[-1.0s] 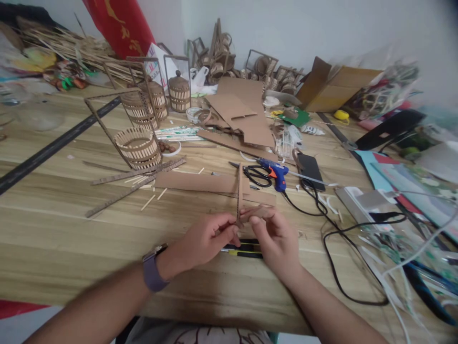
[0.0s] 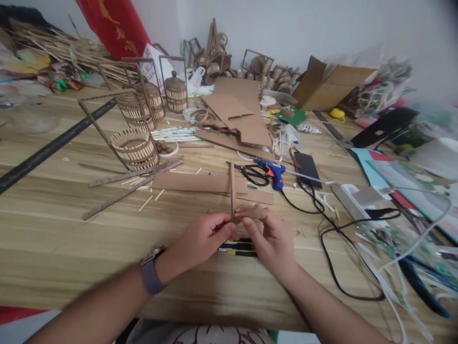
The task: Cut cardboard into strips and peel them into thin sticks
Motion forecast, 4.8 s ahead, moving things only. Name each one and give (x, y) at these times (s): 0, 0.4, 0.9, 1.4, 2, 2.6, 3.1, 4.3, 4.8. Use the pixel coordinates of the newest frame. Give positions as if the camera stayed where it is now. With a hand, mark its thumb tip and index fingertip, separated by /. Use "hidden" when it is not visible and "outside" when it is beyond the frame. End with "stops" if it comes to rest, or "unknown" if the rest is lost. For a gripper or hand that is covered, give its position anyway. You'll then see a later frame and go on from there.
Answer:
narrow corrugated cardboard strip: (233, 196) (233, 198) (237, 202) (236, 204) (237, 203) (234, 208) (237, 204) (233, 206) (234, 211)
thin brown paper layer: (252, 214) (248, 216) (245, 220) (248, 212) (251, 217) (252, 211) (249, 214) (255, 220) (257, 212)
left hand: (236, 225)/(238, 234) (234, 226)/(235, 236) (228, 225)/(231, 237) (227, 228)/(231, 242) (241, 225)/(238, 241) (240, 225)/(240, 236) (237, 225)/(239, 239) (239, 221)/(238, 233) (236, 227)/(236, 239)
right hand: (244, 218)/(240, 223) (238, 221)/(237, 223) (234, 225)/(231, 227) (237, 219)/(243, 223) (240, 222)/(242, 227) (241, 217)/(247, 223) (242, 217)/(239, 221) (239, 224)/(235, 225) (245, 218)/(240, 220)

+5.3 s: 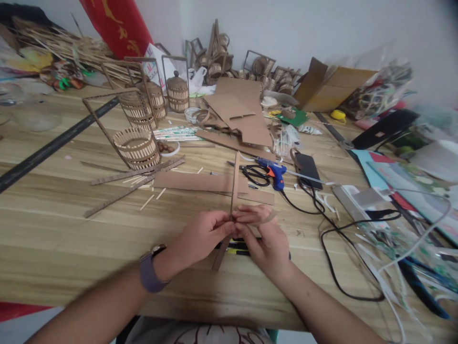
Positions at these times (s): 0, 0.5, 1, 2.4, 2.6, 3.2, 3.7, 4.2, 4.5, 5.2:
narrow corrugated cardboard strip: (233, 212) (232, 218) (235, 223) (235, 227) (229, 237) (225, 244) (217, 247) (211, 256) (212, 254) (209, 258)
thin brown paper layer: (259, 218) (261, 221) (267, 211) (271, 205) (274, 203) (272, 204) (268, 204) (267, 206) (268, 205) (269, 211)
left hand: (241, 222)/(239, 234) (243, 226)/(240, 232) (237, 232)/(237, 243) (236, 230)/(238, 241) (241, 224)/(241, 232) (242, 226)/(242, 235) (235, 226)/(236, 237) (230, 226)/(230, 243) (234, 227)/(232, 238) (230, 227)/(229, 238)
right hand: (239, 221)/(235, 225) (242, 222)/(238, 223) (248, 215)/(244, 220) (248, 216)/(245, 222) (243, 220)/(241, 224) (244, 219)/(245, 223) (239, 220)/(239, 222) (238, 221)/(237, 222) (241, 219)/(241, 220) (237, 223)/(236, 226)

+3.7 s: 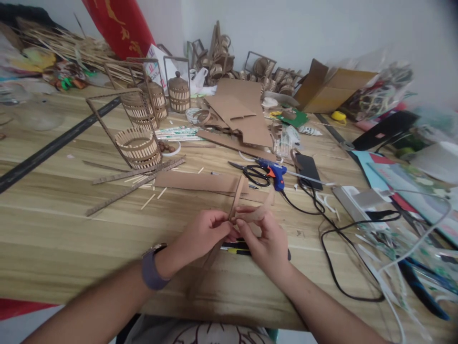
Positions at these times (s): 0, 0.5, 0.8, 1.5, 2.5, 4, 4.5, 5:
narrow corrugated cardboard strip: (218, 247) (211, 255) (212, 253) (209, 257) (213, 242) (211, 260) (218, 258) (216, 264)
thin brown paper layer: (268, 204) (267, 206) (268, 205) (269, 210) (269, 204) (270, 204) (275, 199) (278, 211)
right hand: (239, 219)/(240, 222) (238, 221)/(237, 221) (241, 218)/(241, 220) (237, 223)/(236, 225) (245, 217)/(244, 215) (248, 213)/(244, 216) (238, 221)/(236, 223) (244, 219)/(239, 219)

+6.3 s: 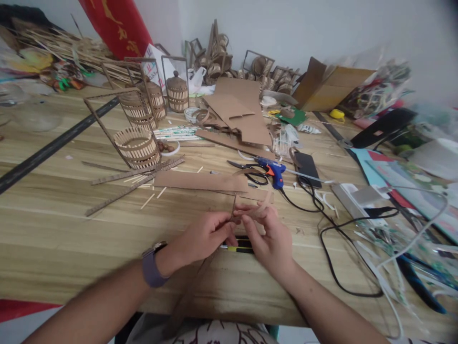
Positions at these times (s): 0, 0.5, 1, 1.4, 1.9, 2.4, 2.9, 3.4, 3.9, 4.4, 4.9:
narrow corrugated cardboard strip: (203, 268) (208, 270) (205, 272) (206, 273) (205, 274) (206, 275) (200, 276) (203, 276) (202, 278) (225, 256) (216, 256)
thin brown paper layer: (268, 198) (266, 192) (263, 198) (260, 201) (265, 203) (263, 201) (259, 200) (254, 191) (239, 199) (251, 193) (265, 181)
left hand: (239, 223)/(239, 236) (242, 217)/(239, 231) (242, 223)/(238, 236) (244, 221)/(240, 235) (242, 218)/(240, 228) (243, 222)/(240, 233) (236, 219)/(237, 230) (240, 225)/(237, 240) (241, 223)/(236, 240) (252, 243)/(246, 260) (206, 260)/(185, 290)
right hand: (243, 215)/(240, 218) (238, 220)/(235, 218) (247, 211)/(243, 212) (238, 218)/(236, 222) (237, 221)/(235, 221) (248, 212)/(244, 213) (241, 215)/(241, 217) (255, 198)/(258, 209) (236, 214)/(238, 223) (260, 192)/(264, 203) (279, 184)/(278, 199)

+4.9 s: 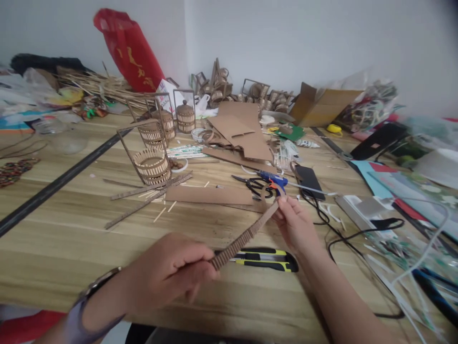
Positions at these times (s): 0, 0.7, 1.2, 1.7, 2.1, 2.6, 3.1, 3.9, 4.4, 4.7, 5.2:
narrow corrugated cardboard strip: (228, 254) (161, 185) (156, 187) stops
thin brown paper layer: (268, 194) (302, 167) (332, 156) (300, 129) (290, 151) stops
wide cardboard piece: (210, 195) (212, 194) (214, 193) (224, 200) (228, 225) (243, 229) (235, 223) stops
long narrow cardboard piece: (242, 206) (242, 206) (242, 206) (242, 206) (224, 199) (226, 198) (242, 208) (229, 212) (231, 213) (235, 211) (236, 213)
left hand: (218, 265)/(199, 295) (190, 207)/(190, 200) (200, 199)/(206, 186) (205, 207)/(209, 196) (205, 231)/(213, 217) (223, 234)/(227, 219) (213, 211)/(211, 194) (178, 206)/(188, 199) (197, 219)/(205, 208) (198, 217)/(204, 210) (197, 217)/(202, 214)
right hand: (280, 196)/(281, 211) (294, 187)/(289, 186) (327, 174)/(318, 172) (304, 141)/(309, 131) (257, 204)/(256, 203) (261, 213)/(261, 205) (272, 218)/(270, 210) (272, 229)/(266, 215) (265, 224)/(258, 211) (270, 219)/(265, 208) (275, 220)/(269, 212)

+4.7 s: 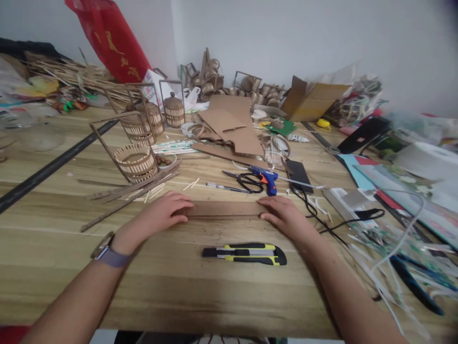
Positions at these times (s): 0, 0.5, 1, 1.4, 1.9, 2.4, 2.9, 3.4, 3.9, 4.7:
left hand: (187, 215)/(194, 207) (186, 215)/(192, 211) (187, 215)/(192, 210) (189, 218)/(195, 212) (184, 219)/(191, 212) (184, 215)/(193, 212) (185, 214)/(194, 212) (185, 214)/(194, 211) (186, 213)/(194, 212) (172, 215)/(187, 210)
right hand: (260, 214)/(256, 204) (265, 215)/(259, 208) (265, 215)/(261, 208) (268, 215)/(265, 208) (265, 216)/(262, 210) (267, 214)/(258, 205) stops

